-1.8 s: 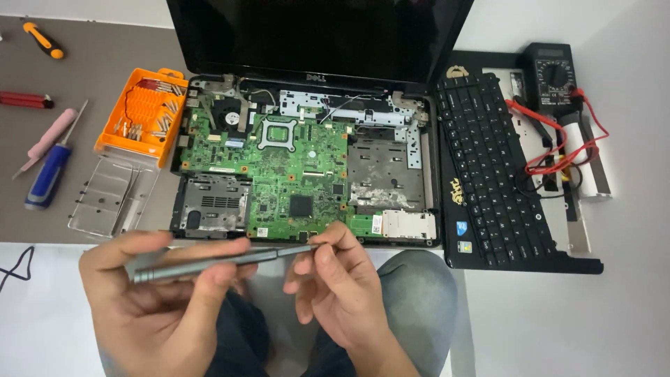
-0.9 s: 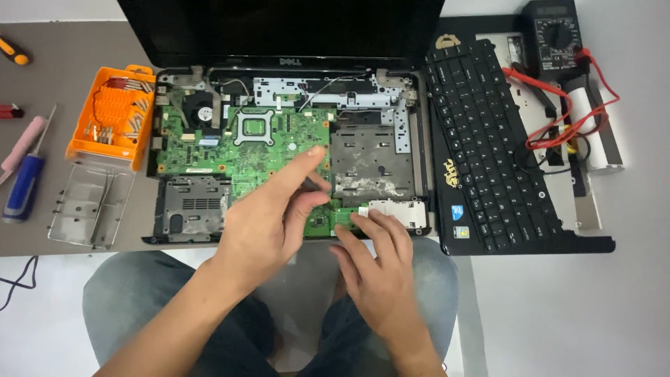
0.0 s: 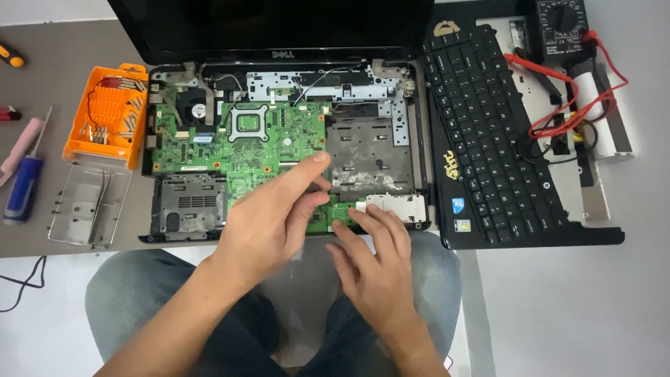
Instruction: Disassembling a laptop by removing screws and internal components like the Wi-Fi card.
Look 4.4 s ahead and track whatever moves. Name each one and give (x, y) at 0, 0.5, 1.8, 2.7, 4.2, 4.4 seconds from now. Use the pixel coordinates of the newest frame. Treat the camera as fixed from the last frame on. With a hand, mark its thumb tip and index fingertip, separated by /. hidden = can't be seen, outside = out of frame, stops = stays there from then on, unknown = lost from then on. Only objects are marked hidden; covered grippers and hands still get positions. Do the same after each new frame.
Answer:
left hand: (317, 194)/(322, 162) (335, 189)/(358, 160) (347, 200)/(373, 161) (319, 196)/(369, 166) (316, 207)/(338, 177) (304, 211)/(307, 163)
right hand: (334, 244)/(335, 225) (326, 249)/(335, 227) (343, 244)/(337, 231) (344, 235)/(344, 207) (327, 214)/(340, 204) (325, 231)/(342, 209)

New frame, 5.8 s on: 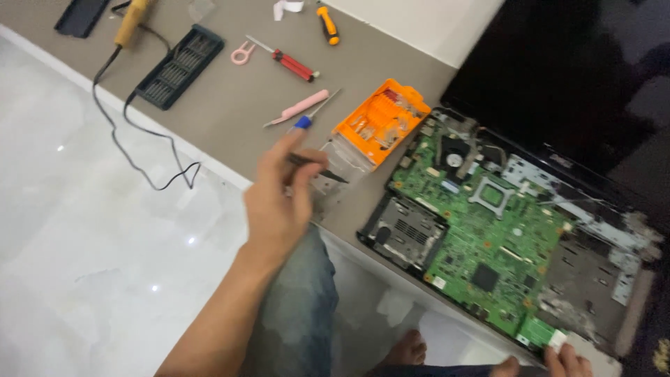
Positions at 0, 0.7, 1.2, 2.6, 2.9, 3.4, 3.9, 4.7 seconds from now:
gray metal precision screwdriver: (315, 169) (419, 254) (462, 278) outside outside outside outside outside
left hand: (308, 167)/(300, 136) (398, 227)/(396, 192) (456, 251)/(443, 213) outside/(524, 367) outside outside/(528, 358) outside/(533, 352) outside
right hand: (552, 365)/(543, 349) (507, 351)/(507, 302) outside/(557, 366) outside outside outside outside outside

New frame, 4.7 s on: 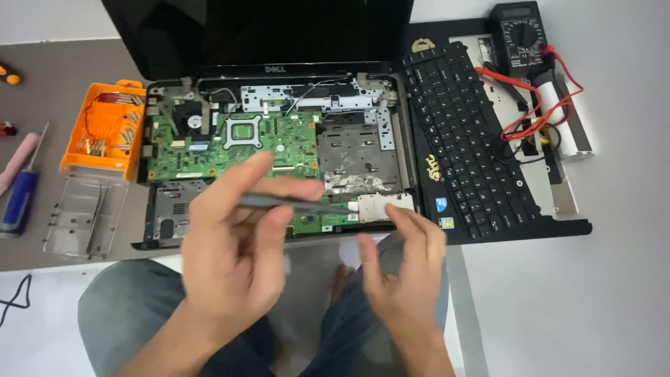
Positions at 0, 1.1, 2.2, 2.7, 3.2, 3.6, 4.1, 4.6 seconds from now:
left hand: (281, 209)/(265, 156) (411, 187)/(443, 158) (435, 179)/(477, 157) (436, 172)/(473, 141) (423, 181)/(395, 180) (395, 159)/(401, 183) (408, 168)/(405, 186) (411, 163)/(409, 185)
right hand: (360, 240)/(383, 208) (379, 243)/(389, 217) (383, 249)/(385, 223) stops

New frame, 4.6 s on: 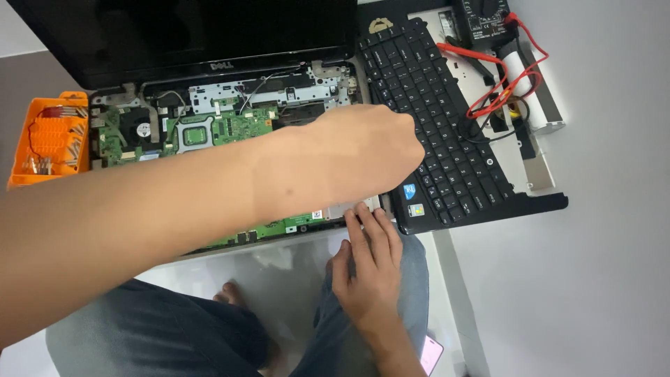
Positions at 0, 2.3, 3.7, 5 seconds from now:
gray metal precision screwdriver: hidden outside (63, 310) (178, 266)
left hand: (364, 153)/(364, 176) outside (47, 317)/(45, 308) (178, 274)/(181, 262)

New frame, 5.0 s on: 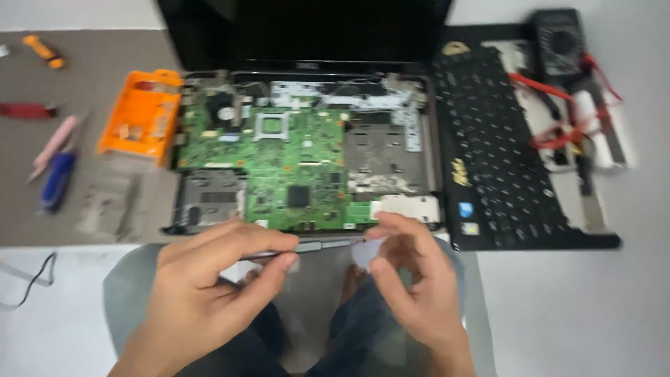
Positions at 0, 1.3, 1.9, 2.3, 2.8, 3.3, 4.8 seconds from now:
gray metal precision screwdriver: (295, 248) (439, 196) hidden hidden hidden hidden hidden
left hand: (294, 255)/(298, 245) (426, 220)/(421, 220) (438, 210)/(456, 212) (433, 200)/(439, 210) (446, 205)/(464, 211) (463, 210)/(449, 213) unknown
right hand: (379, 256)/(380, 224) (423, 238)/(438, 220) (426, 242)/(440, 226) (424, 240)/(439, 226) (426, 244)/(435, 245) (428, 246)/(436, 245) (408, 248)/(436, 218)

